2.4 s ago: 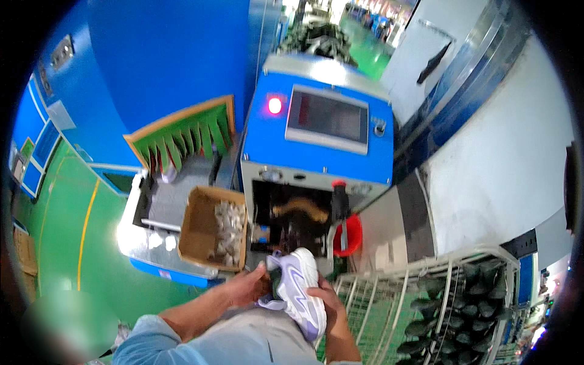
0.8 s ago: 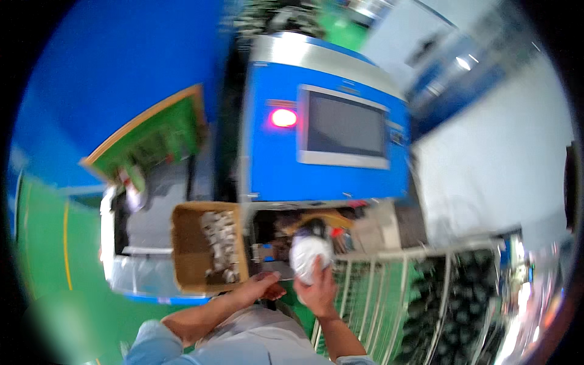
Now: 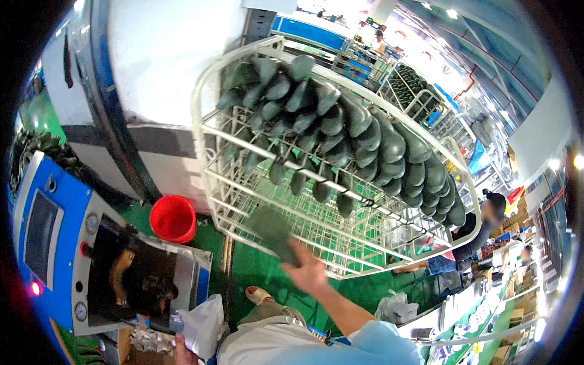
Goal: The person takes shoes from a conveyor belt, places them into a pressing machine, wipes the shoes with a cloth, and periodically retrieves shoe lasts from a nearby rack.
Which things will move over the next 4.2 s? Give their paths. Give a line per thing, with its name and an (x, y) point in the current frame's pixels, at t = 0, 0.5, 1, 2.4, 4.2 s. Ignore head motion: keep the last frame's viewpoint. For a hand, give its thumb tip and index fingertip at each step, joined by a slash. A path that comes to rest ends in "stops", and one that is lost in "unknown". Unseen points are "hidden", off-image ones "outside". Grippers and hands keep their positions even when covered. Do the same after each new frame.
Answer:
white and lavender sneaker: (203, 327) (224, 308) outside outside outside
white and lavender sneaker: outside outside outside (147, 343) (150, 285)
dark green shoe last: (273, 233) (353, 201) hidden hidden hidden
left hand: (181, 336)/(186, 330) (199, 319)/(204, 319) outside outside/(142, 355) (167, 348)/(178, 344)
right hand: (284, 267)/(293, 242) (359, 205)/(367, 193) (209, 259)/(206, 253) (142, 344)/(126, 332) (149, 285)/(127, 260)

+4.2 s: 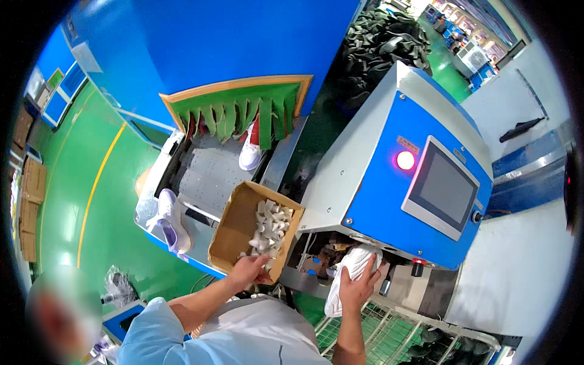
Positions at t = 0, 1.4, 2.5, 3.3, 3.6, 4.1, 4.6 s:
white and lavender sneaker: (171, 222) hidden (143, 261) hidden hidden hidden hidden
white and lavender sneaker: (349, 278) (288, 313) (174, 260) hidden hidden hidden hidden
white and lavender sneaker: (250, 153) (250, 153) (250, 153) (250, 153) (254, 166) (234, 193) (312, 274)
left hand: (272, 262)/(272, 271) (278, 304)/(285, 301) (168, 284)/(163, 281) (185, 258)/(182, 251) (261, 178)/(246, 168) (222, 204)/(227, 193) (293, 284)/(284, 277)
right hand: (345, 269)/(376, 255) outside (365, 292)/(370, 286) (362, 237)/(386, 222) (375, 240)/(405, 232) (306, 265)/(343, 245) (303, 301)/(348, 269)

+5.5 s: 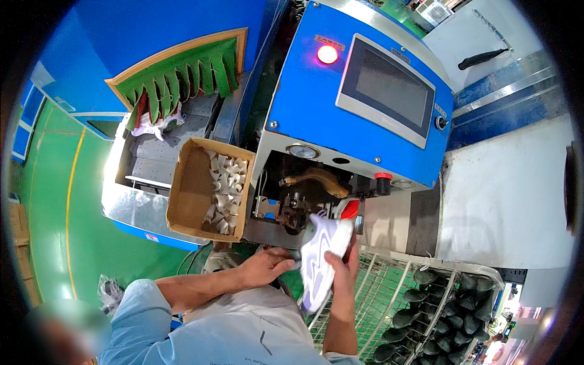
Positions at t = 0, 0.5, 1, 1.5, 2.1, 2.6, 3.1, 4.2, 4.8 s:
white and lavender sneaker: (321, 258) (319, 222) (321, 212) (279, 286) hidden hidden (279, 283) hidden (128, 210)
white and lavender sneaker: (157, 124) (157, 124) (157, 124) (157, 124) hidden hidden hidden (168, 137) (184, 184)
dark green shoe last: hidden hidden hidden (303, 230) (359, 346) outside hidden hidden hidden
left hand: (292, 262)/(292, 258) (300, 242)/(306, 237) (280, 246)/(280, 252) (278, 264)/(283, 282) unknown
right hand: (329, 256)/(346, 229) (307, 211)/(335, 184) (311, 205)/(339, 187) (290, 295)/(298, 281) (329, 353)/(346, 357) outside outside (296, 177)/(324, 145) (220, 201)/(240, 168)

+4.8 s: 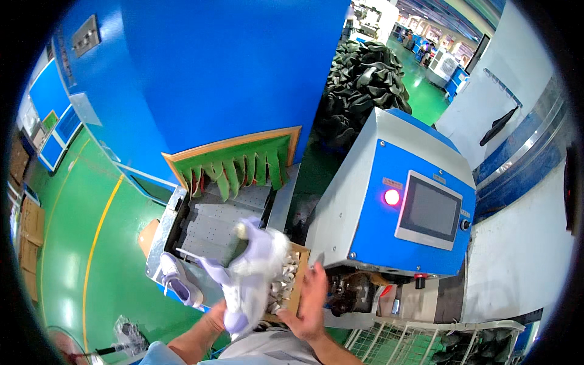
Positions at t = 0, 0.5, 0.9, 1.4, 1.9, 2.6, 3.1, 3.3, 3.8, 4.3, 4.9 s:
white and lavender sneaker: (251, 276) (337, 350) (364, 351) (368, 330) (360, 305) (354, 335) (293, 340) (296, 327) (315, 361) (279, 330) (193, 279)
dark green shoe last: hidden (314, 328) hidden hidden hidden (362, 303) (345, 317) (371, 363) outside hidden hidden
left hand: (235, 299)/(248, 291) (320, 358)/(318, 346) (328, 354)/(326, 357) (336, 334)/(337, 329) (325, 321)/(320, 326) (330, 319)/(332, 340) (308, 332)/(309, 332) (309, 329)/(309, 328) (340, 364)/(334, 363) (274, 338)/(275, 333) (195, 307)/(189, 303)
right hand: (296, 299)/(313, 275) (345, 331)/(331, 326) (370, 347)/(368, 327) (370, 322)/(387, 301) (356, 295)/(375, 277) (335, 354)/(352, 337) (339, 339)/(355, 324) outside outside outside (362, 329)/(365, 316)

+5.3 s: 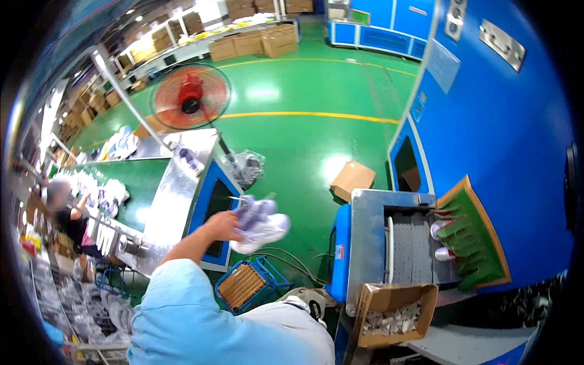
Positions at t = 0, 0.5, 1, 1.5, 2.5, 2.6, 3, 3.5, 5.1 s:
white and lavender sneaker: (444, 254) (444, 254) (444, 251) (461, 268) outside outside outside outside outside
left hand: (238, 240)/(236, 232) (236, 219)/(234, 215) (421, 263)/(424, 248) (418, 281)/(416, 276) (388, 357)/(379, 363) (385, 362)/outside outside outside outside
right hand: outside (404, 362)/(411, 358) outside outside outside outside outside outside outside

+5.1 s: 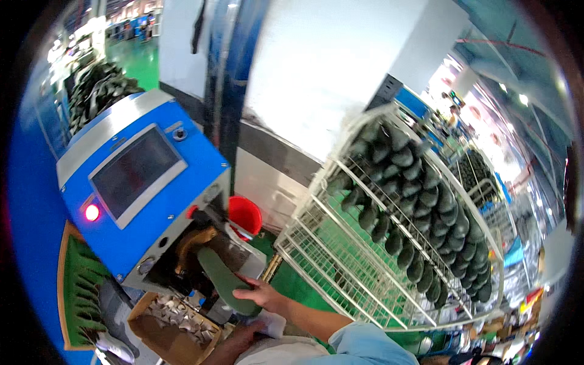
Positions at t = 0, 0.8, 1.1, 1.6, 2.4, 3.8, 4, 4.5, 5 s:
white and lavender sneaker: (269, 325) (181, 362) outside outside stops
white and lavender sneaker: (114, 347) (114, 347) (114, 347) (112, 348) (161, 328) (251, 280) (238, 271) (224, 270) (244, 292)
dark green shoe last: hidden hidden hidden hidden (149, 344) hidden hidden hidden (215, 267)
small white insert piece: hidden hidden hidden hidden hidden hidden hidden (184, 338) (168, 347)
left hand: (261, 321)/(265, 321) outside outside (126, 354)/(121, 360) outside/(157, 329) (240, 308)/(242, 305) (232, 292)/(234, 291) (191, 335)/(198, 334) (226, 307)/(251, 311)
right hand: (237, 293)/(239, 278) (336, 202)/(334, 206) (253, 233)/(248, 231) (147, 277)/(139, 253) (184, 334)/(163, 300) (245, 273)/(239, 240) (228, 273)/(214, 237) (213, 270)/(205, 243) (260, 306)/(248, 288)

